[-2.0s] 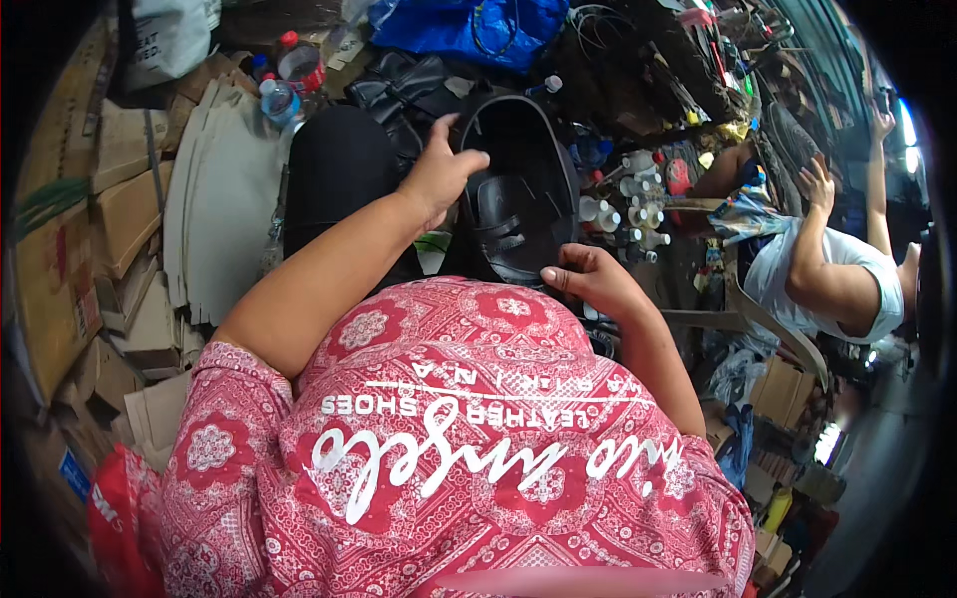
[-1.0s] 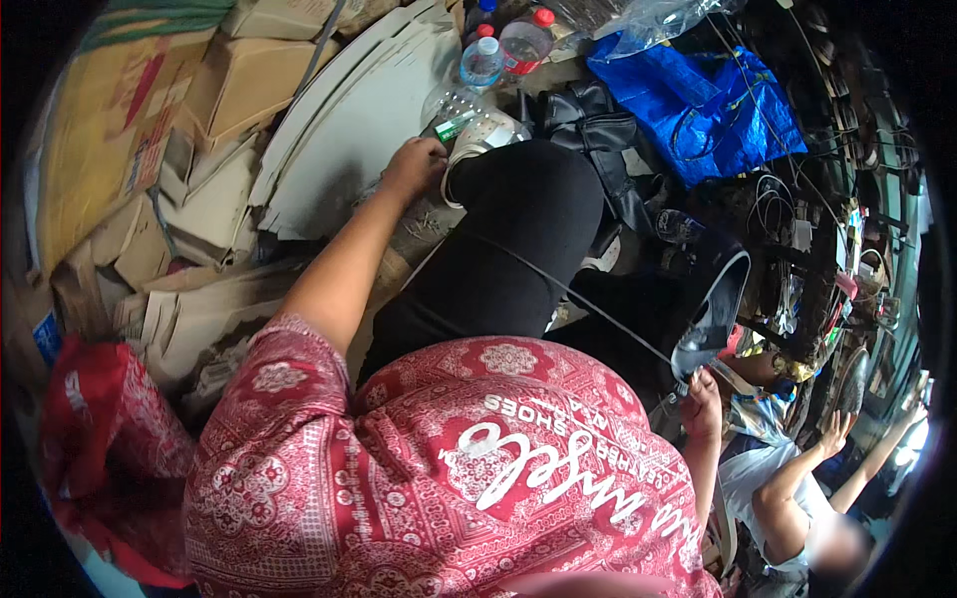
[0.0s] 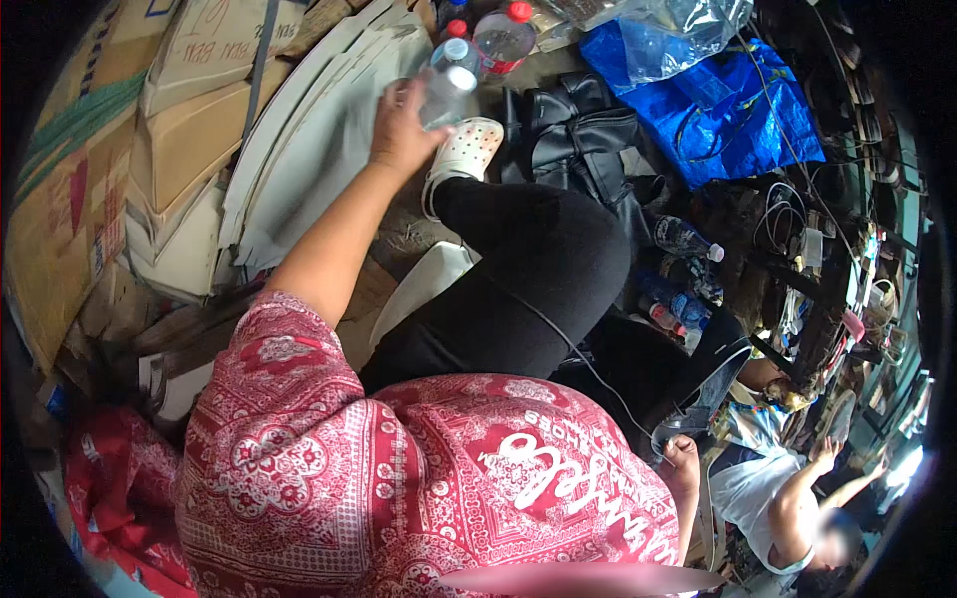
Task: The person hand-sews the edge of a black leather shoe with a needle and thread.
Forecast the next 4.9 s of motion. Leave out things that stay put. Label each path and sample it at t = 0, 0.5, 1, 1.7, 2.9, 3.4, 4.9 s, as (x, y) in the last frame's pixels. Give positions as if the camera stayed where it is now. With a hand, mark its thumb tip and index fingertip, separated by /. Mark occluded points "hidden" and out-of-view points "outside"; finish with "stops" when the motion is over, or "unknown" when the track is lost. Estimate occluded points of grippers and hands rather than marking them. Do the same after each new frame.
black leather shoe: (703, 392) (700, 385) (696, 381) (683, 340) (650, 338) (652, 327) (629, 342)
clear plastic bottle with white cap: (446, 97) (410, 95) (414, 97) (413, 125) (499, 281) stops
black sewing thread: (574, 350) (575, 347) (569, 346) (500, 287) hidden (563, 339) hidden
left hand: (448, 129)/(428, 77) (423, 119)/(388, 80) (433, 119)/(395, 78) (424, 151)/(394, 107) (667, 322)/(631, 323) (605, 334)/(621, 324) (584, 365)/(593, 357)
right hand: (668, 447)/(670, 448) (662, 441)/(665, 448) (661, 441)/(663, 445) (654, 397)/(656, 410) (635, 353)/(635, 365) (639, 352)/(634, 359) (618, 362)/(618, 355)

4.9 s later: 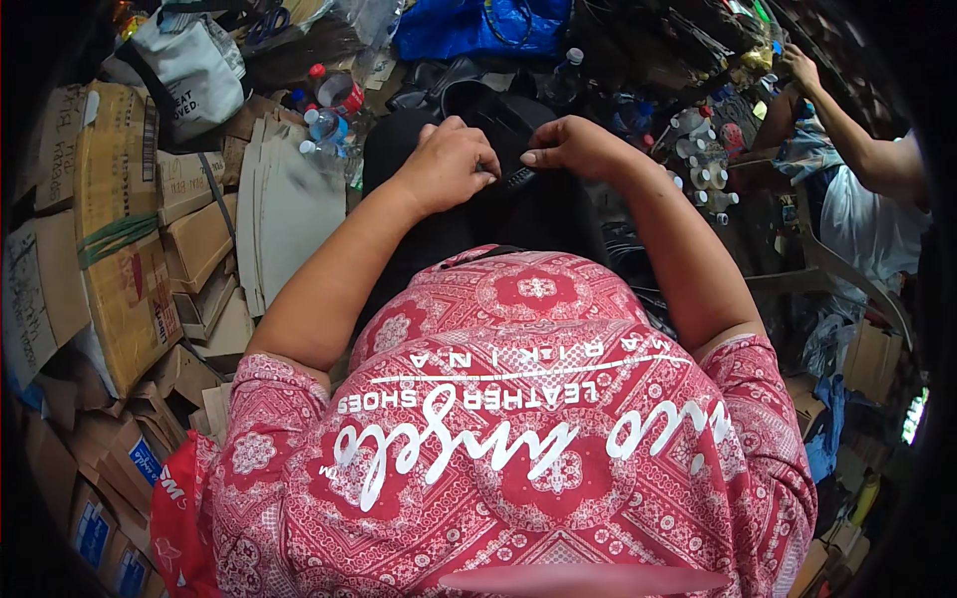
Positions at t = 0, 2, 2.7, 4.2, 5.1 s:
black leather shoe: (496, 132) (485, 140) (502, 154) (505, 164) (502, 155)
black sewing thread: hidden (266, 230) hidden (506, 186) (502, 186)
right hand: (523, 161)/(533, 161) (592, 203)/(605, 211) unknown

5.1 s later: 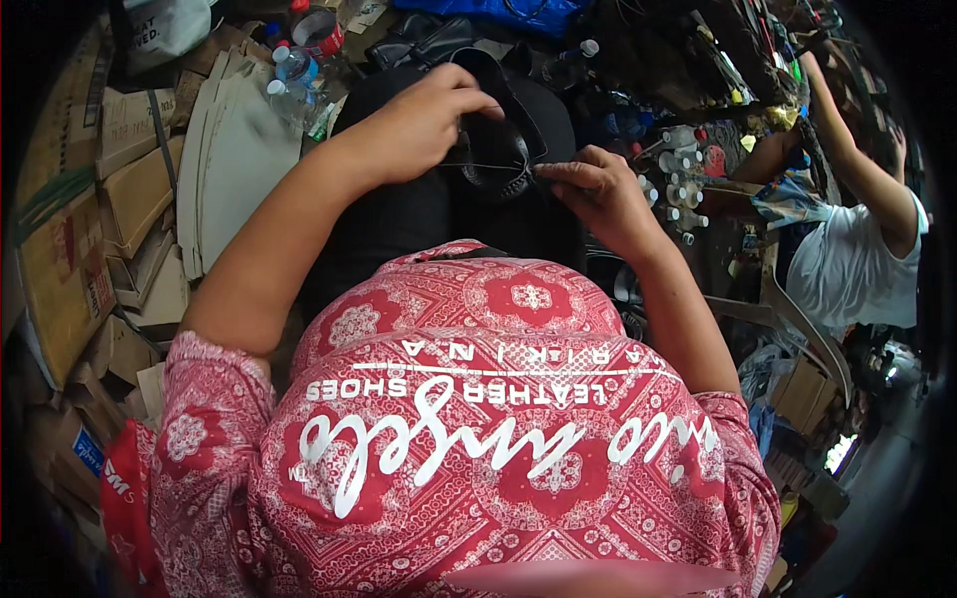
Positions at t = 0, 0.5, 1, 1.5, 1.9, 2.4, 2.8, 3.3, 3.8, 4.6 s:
sewing awl needle: (538, 166) (534, 181) (532, 171) (529, 170) (527, 161) (526, 158) (526, 162) hidden hidden (659, 143)
black sewing thread: (486, 166) (482, 192) (505, 168) (505, 165) (510, 160) (508, 159) (513, 167) (540, 172) (514, 166) (392, 186)
left hand: (456, 126)/(500, 113) (446, 190)/(467, 179) (472, 162)/(491, 158) (477, 164)/(492, 162) (483, 158)/(494, 155) (489, 162)/(487, 148) (479, 154)/(484, 150) (489, 157)/(490, 152) (481, 161)/(484, 155) outside/(329, 17)
right hand: (561, 193)/(544, 173) (561, 208)/(541, 182) (558, 182)/(537, 175) (555, 185)/(533, 172) (552, 179)/(530, 162) (530, 171)/(520, 154) (533, 169)/(538, 167) (578, 196)/(581, 194) (538, 176)/(540, 168) (695, 127)/(673, 127)

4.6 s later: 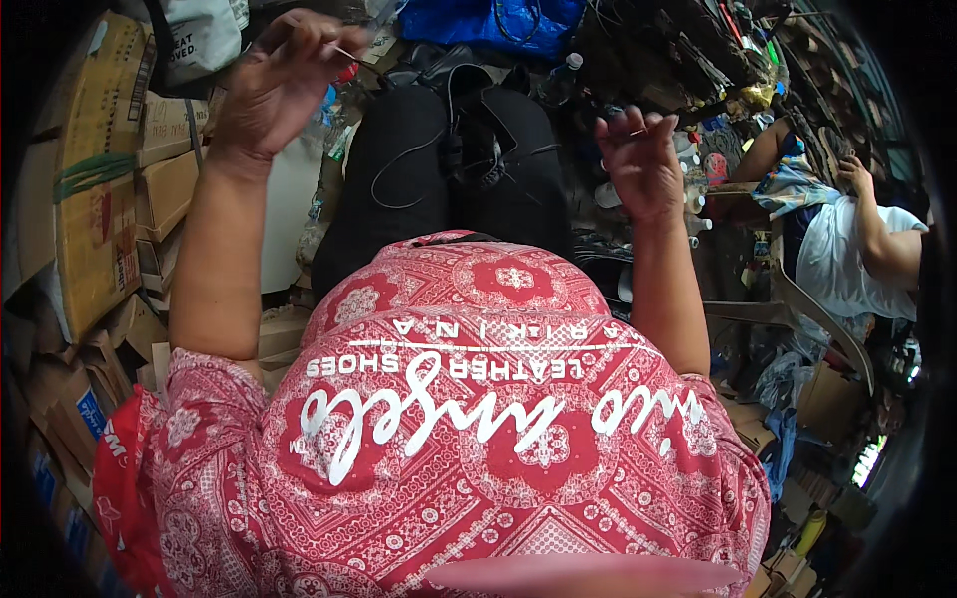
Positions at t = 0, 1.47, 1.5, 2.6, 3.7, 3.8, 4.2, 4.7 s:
sewing awl needle: (640, 133) (512, 159) (512, 160) hidden hidden hidden hidden hidden
black sewing thread: (392, 173) hidden hidden (500, 129) (543, 173) (527, 161) (468, 145) hidden
left hand: (327, 15)/(336, 33) (489, 154)/(494, 145) (490, 155)/(494, 146) (478, 141)/(478, 116) (307, 59)/(320, 78) (353, 70)/(357, 71) (439, 159)/(443, 132) (431, 158)/(443, 140)
right hand: (672, 113)/(651, 116) (526, 168)/(519, 157) (524, 169)/(517, 159) (509, 162)/(508, 159) (683, 230)/(661, 223) (683, 211)/(688, 191) (498, 151)/(503, 120) (504, 176)/(516, 165)

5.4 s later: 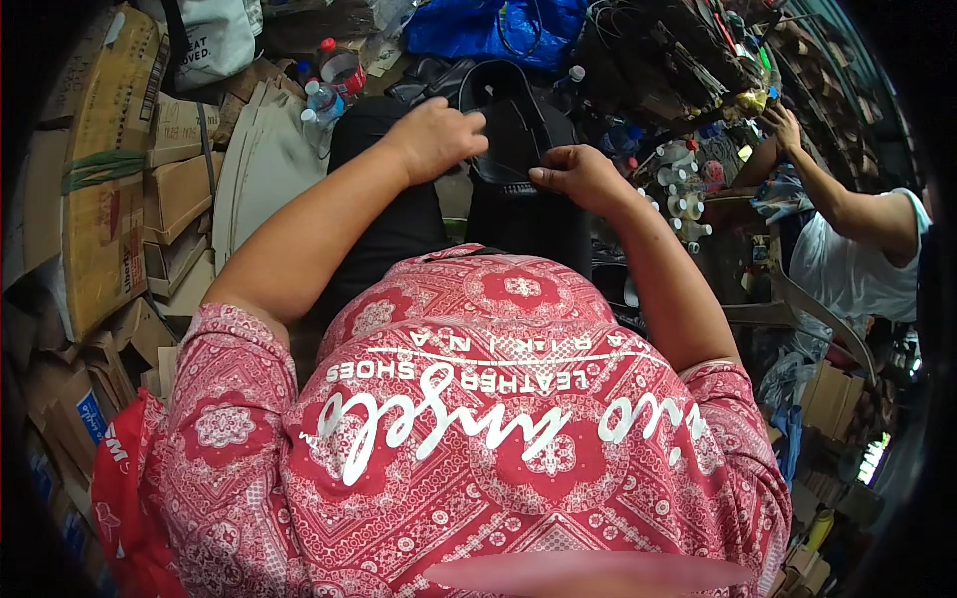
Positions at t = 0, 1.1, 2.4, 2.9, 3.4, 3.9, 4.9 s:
black leather shoe: (504, 127) (494, 146) (491, 146) (496, 152) (491, 141) stops
sewing awl needle: hidden (565, 181) (533, 180) (527, 175) stops
black sewing thread: hidden (539, 166) hidden (513, 150) (426, 119) (501, 174) (506, 178)
left hand: (464, 147)/(464, 149) (513, 162)/(506, 148) (506, 180)/(527, 171) (492, 129)/(516, 123) (246, 16)/(254, 1) (474, 183)/(486, 175) (474, 169)/(491, 167)
right hand: (527, 174)/(535, 174) (582, 195)/(584, 206) (551, 192)/(537, 183) (539, 185)/(533, 174) (541, 206)/(526, 184) (546, 209)/(529, 186) (546, 193)/(526, 181)

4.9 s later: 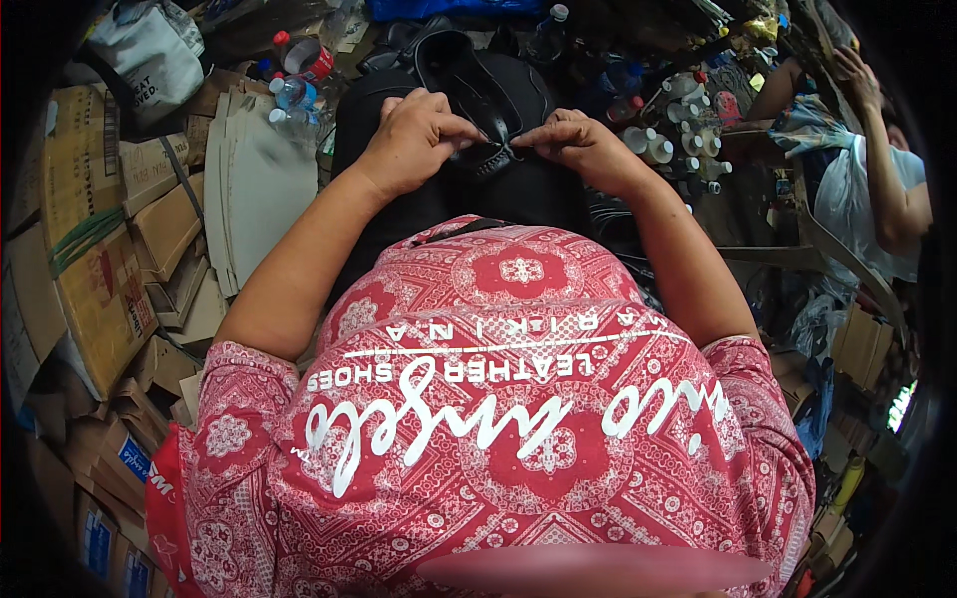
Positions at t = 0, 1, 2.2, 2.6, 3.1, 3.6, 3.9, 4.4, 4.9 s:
left hand: (456, 140)/(474, 135) (466, 132)/(472, 127) (443, 143)/(464, 135) (470, 140)/(473, 125) (488, 128)/(480, 124) (464, 127)/(448, 125) (499, 111)/(486, 103) (469, 141)/(472, 124) (482, 147)/(482, 135)
right hand: (542, 154)/(517, 144) (533, 144)/(508, 129) (535, 153)/(513, 135) (525, 148)/(510, 130) (514, 139)/(512, 131) (529, 148)/(509, 134) (529, 147)/(506, 133) (521, 146)/(507, 128) (507, 142)/(511, 136)

